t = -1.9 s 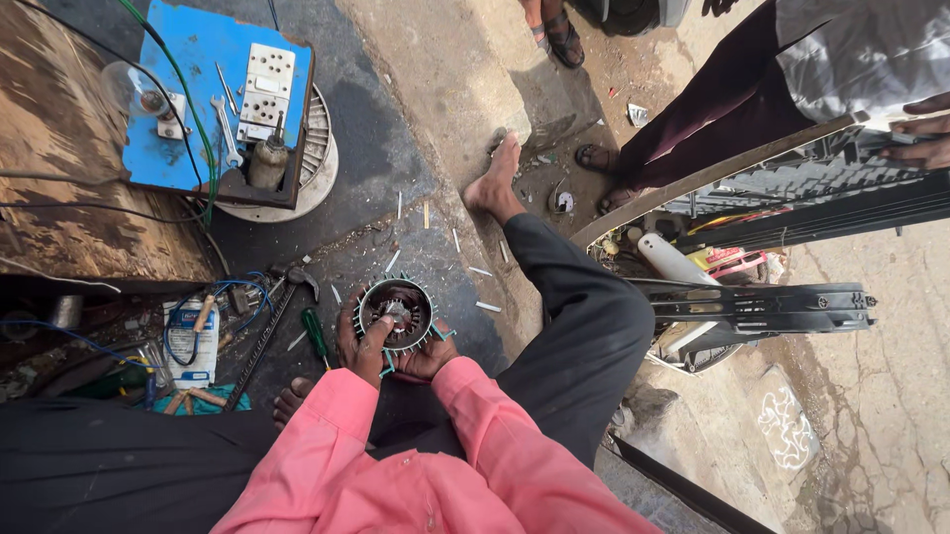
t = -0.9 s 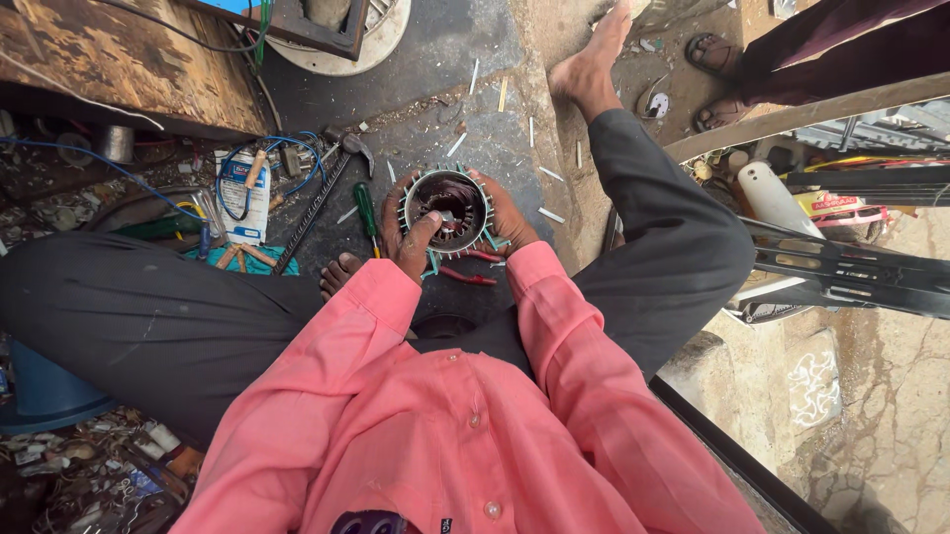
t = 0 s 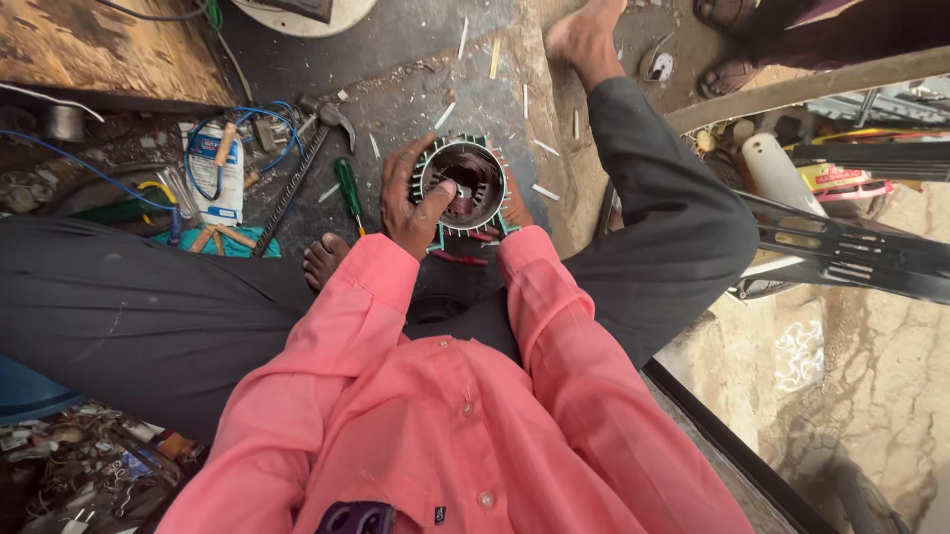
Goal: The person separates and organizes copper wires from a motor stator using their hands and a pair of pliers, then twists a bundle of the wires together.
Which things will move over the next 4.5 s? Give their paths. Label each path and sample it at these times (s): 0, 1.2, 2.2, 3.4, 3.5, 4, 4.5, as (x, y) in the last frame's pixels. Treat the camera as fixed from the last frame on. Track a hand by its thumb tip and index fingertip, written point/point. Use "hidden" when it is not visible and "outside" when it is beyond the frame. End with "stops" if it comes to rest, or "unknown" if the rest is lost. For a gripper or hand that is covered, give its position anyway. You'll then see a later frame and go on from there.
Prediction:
green finned motor stator: (462, 187) (447, 196) (448, 201) (445, 200) (444, 200) (448, 207) (451, 212)
grey metal rod: (459, 191) (437, 188) (439, 192) (434, 191) (435, 193) (436, 199) (438, 204)
copper wire bundle: (466, 175) (453, 176) (452, 183) (447, 180) (447, 180) (452, 186) (455, 190)
left hand: (446, 193)/(429, 144) (432, 189)/(419, 151) (433, 193)/(419, 159) (426, 196)/(413, 157) (426, 199)/(412, 159) (425, 223)/(410, 153) (453, 275)/(412, 172)
right hand: (481, 119)/(439, 132) (449, 229)/(450, 205) (450, 230)/(449, 207) (447, 220)/(447, 195) (447, 221)/(448, 194) (441, 234)/(447, 200) (445, 238)/(449, 210)

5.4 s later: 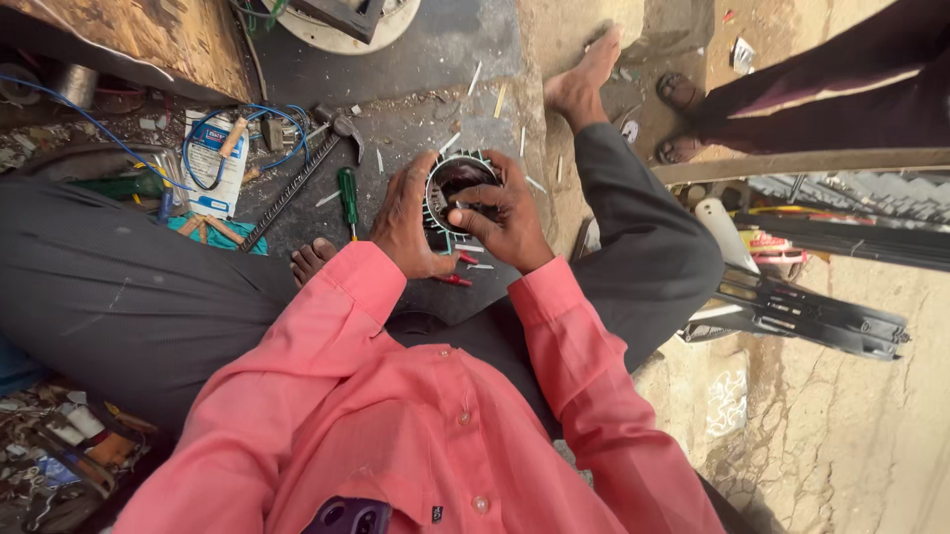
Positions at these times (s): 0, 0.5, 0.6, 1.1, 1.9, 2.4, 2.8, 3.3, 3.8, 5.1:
green finned motor stator: (462, 197) (453, 184) (452, 174) (454, 165) (446, 183) (464, 196) (448, 186) (472, 198) (463, 182) (453, 187)
copper wire bundle: (463, 179) (458, 164) (454, 157) (453, 147) (448, 164) (463, 175) (448, 167) (476, 176) (463, 162) (454, 168)
left hand: (458, 265)/(434, 162) (449, 239)/(416, 153) (452, 230)/(419, 141) (452, 224)/(411, 143) (451, 239)/(402, 157) (458, 244)/(415, 162) (450, 226)/(410, 154) (461, 250)/(415, 170) (456, 226)/(423, 156) (456, 239)/(417, 148)
right hand: (454, 230)/(460, 207) (452, 198)/(459, 179) (452, 190)/(458, 170) (452, 175)/(457, 158) (443, 195)/(449, 176) (458, 203)/(463, 185) (444, 195)/(451, 178) (476, 217)/(480, 197) (465, 188)/(469, 174) (456, 202)/(464, 182)

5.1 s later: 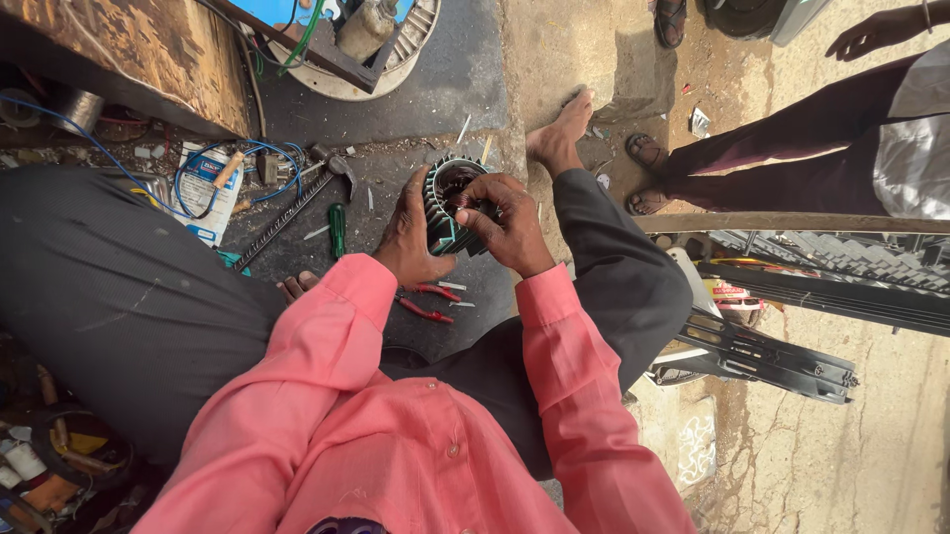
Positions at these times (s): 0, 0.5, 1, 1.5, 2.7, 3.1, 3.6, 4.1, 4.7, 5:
copper wire bundle: (456, 187) (458, 194) (461, 205) (467, 206) (468, 192) (476, 191) (478, 189) (481, 193) (470, 189) (463, 192)
left hand: (452, 256)/(421, 167) (456, 271)/(431, 158) (444, 190)/(451, 202) (444, 200)/(433, 185) (452, 195)/(435, 176) (459, 198)/(434, 170) (461, 193)/(433, 167) (463, 200)/(432, 166) (452, 192)/(438, 164) (440, 188)/(442, 164)
right hand: (458, 219)/(466, 200) (459, 227)/(466, 205) (459, 240)/(466, 213) (463, 238)/(468, 207) (472, 225)/(471, 205) (474, 224)/(469, 205) (473, 225)/(464, 204) (470, 234)/(458, 209) (459, 234)/(461, 205) (450, 229)/(455, 194)

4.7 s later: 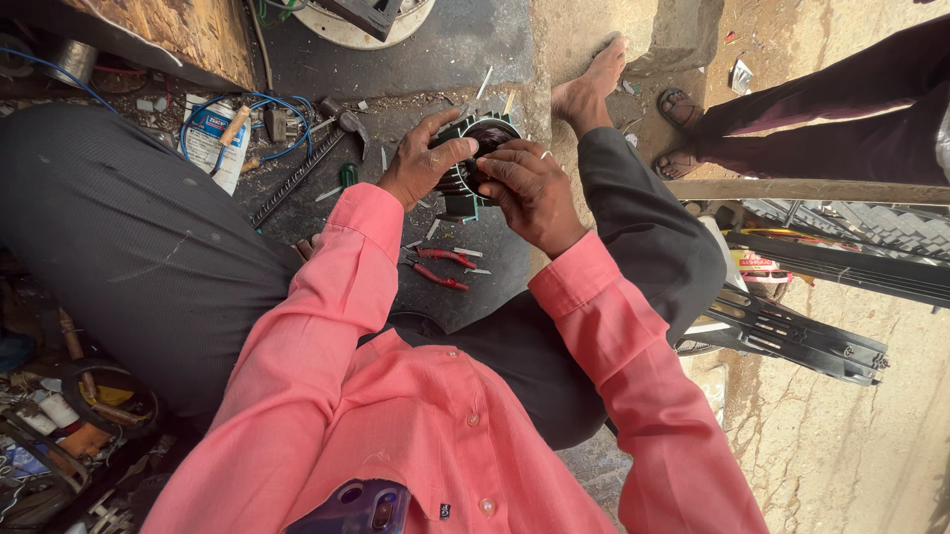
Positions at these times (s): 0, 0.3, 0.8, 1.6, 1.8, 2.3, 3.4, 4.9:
grey metal rod: hidden hidden hidden (487, 160) (460, 166) (487, 161) (457, 168) (481, 166)
copper wire bundle: (488, 144) (481, 146) (495, 164) (489, 178) (468, 177) (492, 180) (466, 179) (492, 184)
left hand: (469, 147)/(454, 116) (457, 142)/(458, 116) (468, 151)/(467, 122) (458, 170)/(456, 124) (438, 147)/(438, 120) (463, 174)/(456, 123) (439, 170)/(439, 144) (460, 173)/(457, 128)
right hand: (477, 193)/(479, 161) (467, 187)/(473, 149) (491, 196)/(500, 165) (486, 202)/(509, 170) (464, 186)/(481, 160) (490, 205)/(513, 169) (470, 190)/(478, 166) (486, 212)/(499, 171)

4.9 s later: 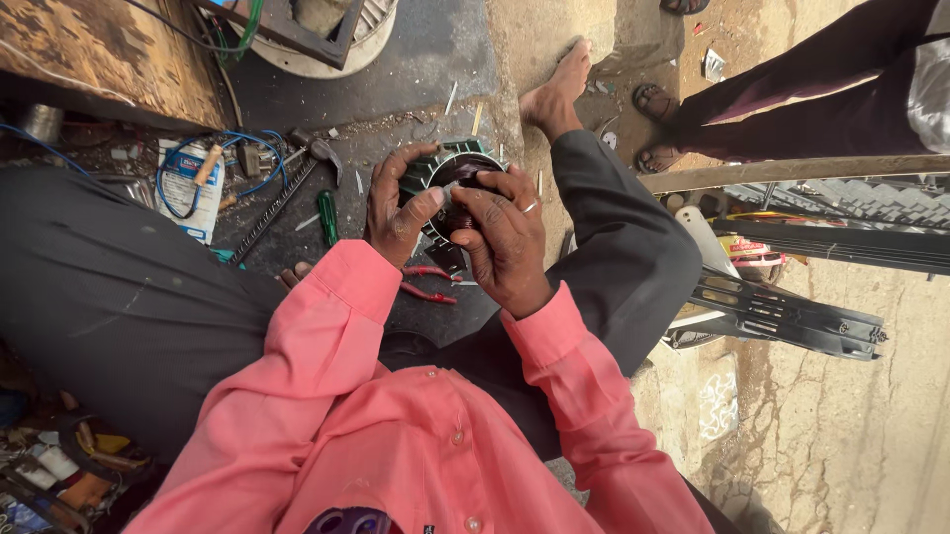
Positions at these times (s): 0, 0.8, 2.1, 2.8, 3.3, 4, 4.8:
green finned motor stator: (459, 196) (455, 205) (413, 203) (419, 204) (436, 197) (437, 197) (416, 208)
grey metal rod: (450, 191) (449, 198) (403, 200) (409, 194) (436, 189) (436, 186) hidden
copper wire bundle: (462, 208) (461, 189) (420, 186) (425, 184) (438, 208) (441, 205) (423, 197)
left hand: (432, 200)/(426, 156) (428, 206)/(427, 164) (387, 194)/(390, 176) (393, 193)/(395, 176) (408, 198)/(411, 160) (411, 193)/(414, 156) (400, 190)/(394, 174)
right hand: (455, 236)/(465, 195) (442, 242)/(452, 203) (414, 218)/(416, 189) (420, 214)/(422, 187) (456, 214)/(460, 186) (456, 207)/(459, 179) (433, 215)/(433, 191)

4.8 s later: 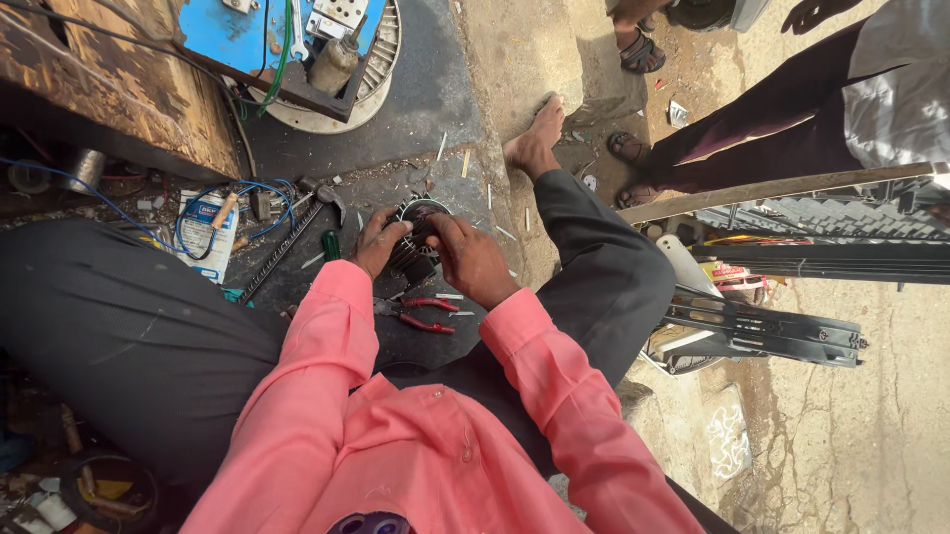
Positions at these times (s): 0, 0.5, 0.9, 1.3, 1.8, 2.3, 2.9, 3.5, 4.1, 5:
green finned motor stator: (417, 237) (423, 231) (419, 225) (404, 240) (401, 249) (399, 263) (403, 261) (398, 264) (408, 250) (416, 232)
grey metal rod: hidden hidden hidden hidden hidden hidden hidden (453, 202) (493, 163) (414, 166)
copper wire bundle: (423, 227) hidden hidden hidden (402, 242) (406, 253) (400, 243) (402, 233) (390, 218) (405, 196)
left hand: (402, 223)/(396, 209) (437, 258)/(424, 208) (416, 255)/(386, 187) (396, 245)/(393, 220) (377, 252)/(378, 236) (388, 264)/(384, 253) (399, 240)/(400, 236) (388, 240)/(386, 242) (391, 218)/(392, 225) (403, 206)/(405, 211)
right hand: (432, 241)/(432, 219) (434, 240)/(431, 213) (412, 249)/(415, 213) (393, 254)/(399, 228) (419, 277)/(411, 236) (415, 271)/(412, 217) (404, 267)/(400, 245) (434, 213)/(437, 201) (571, 161)/(551, 158) (423, 310)/(427, 295)

